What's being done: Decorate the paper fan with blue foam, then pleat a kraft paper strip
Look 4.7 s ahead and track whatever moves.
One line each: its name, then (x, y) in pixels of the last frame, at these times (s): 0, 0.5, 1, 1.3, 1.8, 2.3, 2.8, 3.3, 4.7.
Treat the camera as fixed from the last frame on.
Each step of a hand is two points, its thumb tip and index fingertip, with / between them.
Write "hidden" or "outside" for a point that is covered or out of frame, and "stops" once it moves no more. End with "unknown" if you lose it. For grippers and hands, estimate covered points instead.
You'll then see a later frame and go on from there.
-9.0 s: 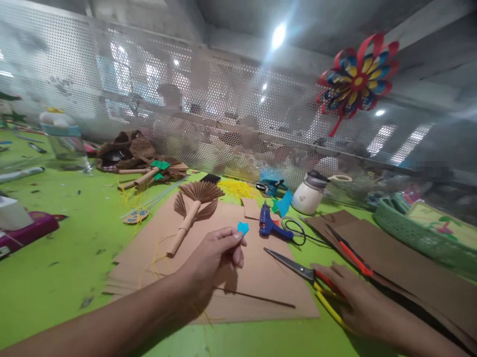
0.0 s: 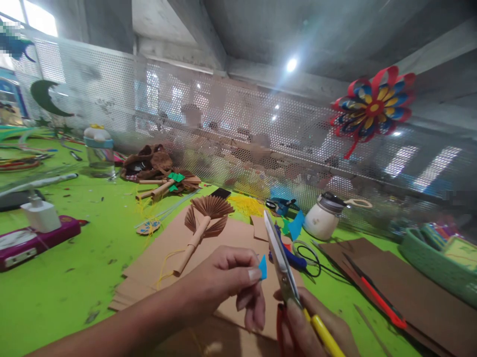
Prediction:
small blue foam piece: (262, 268) (263, 270) (266, 283) (271, 282) (278, 283) (275, 288) (279, 289) (278, 292) (265, 274)
scissors with red and yellow handles: hidden (297, 288) (290, 299) (298, 314) stops
left hand: (265, 275)/(250, 297) (265, 278)/(254, 301) (263, 289)/(253, 317) (264, 281)/(258, 316) (272, 281)/(271, 314) (274, 279)/(269, 310) (276, 291)/(266, 320) (283, 292)/(278, 322) (268, 269)/(262, 292)

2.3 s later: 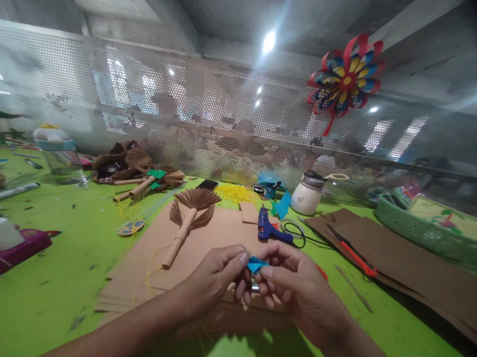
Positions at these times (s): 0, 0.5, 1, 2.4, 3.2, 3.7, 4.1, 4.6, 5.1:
small blue foam piece: (256, 265) (261, 265) (260, 268) (248, 255) (259, 265) (257, 270) (258, 271) (256, 269) (257, 264)
left hand: (255, 257)/(252, 286) (258, 268)/(251, 295) (263, 267)/(261, 294) (250, 249)/(247, 271) (267, 274)/(259, 277) (264, 273)/(256, 279) (262, 276)/(257, 279) (257, 268)/(254, 281) (258, 267)/(256, 273)
right hand: (260, 274)/(261, 265) (265, 269)/(261, 252) (266, 274)/(256, 259) (253, 285)/(239, 272) (257, 260)/(261, 272) (257, 260)/(260, 269) (262, 258)/(268, 275) (265, 257)/(259, 259) (264, 260)/(263, 252)

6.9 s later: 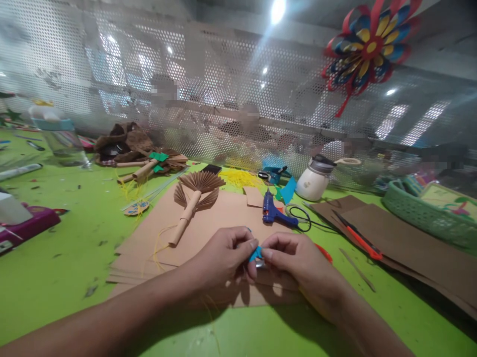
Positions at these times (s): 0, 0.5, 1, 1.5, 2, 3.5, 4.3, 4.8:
small blue foam piece: (256, 254) (256, 255) (257, 250) (256, 255) (254, 247) (263, 238) (253, 236) (253, 230)
left hand: (265, 242)/(255, 256) (266, 241)/(256, 256) (265, 250)/(259, 254) (265, 244)/(258, 259) (262, 236)/(252, 251) (264, 244)/(265, 259) (267, 244)/(264, 256) (261, 236)/(261, 246)
right hand: (259, 253)/(262, 259) (260, 250)/(267, 264) (261, 248)/(268, 262) (259, 253)/(265, 267) (258, 248)/(260, 260) (266, 246)/(262, 241) (265, 240)/(262, 251) (266, 237)/(264, 245)

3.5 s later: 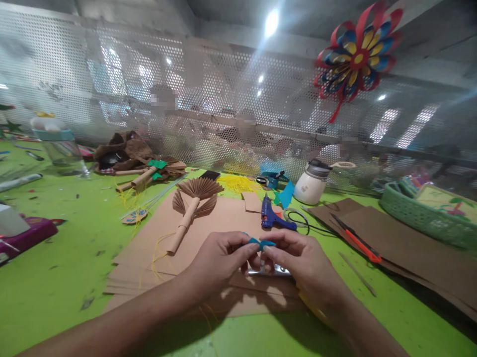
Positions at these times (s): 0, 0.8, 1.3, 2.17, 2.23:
small blue foam piece: (262, 244) (252, 242) (252, 236) (252, 220) (253, 219)
left hand: (263, 250)/(264, 265) (265, 250)/(264, 262) (259, 242)/(260, 251) (259, 226)/(254, 234) (261, 225)/(255, 233)
right hand: (265, 251)/(261, 247) (263, 245)/(261, 257) (264, 243)/(263, 251) (320, 298)/(316, 300) (321, 301)/(311, 298)

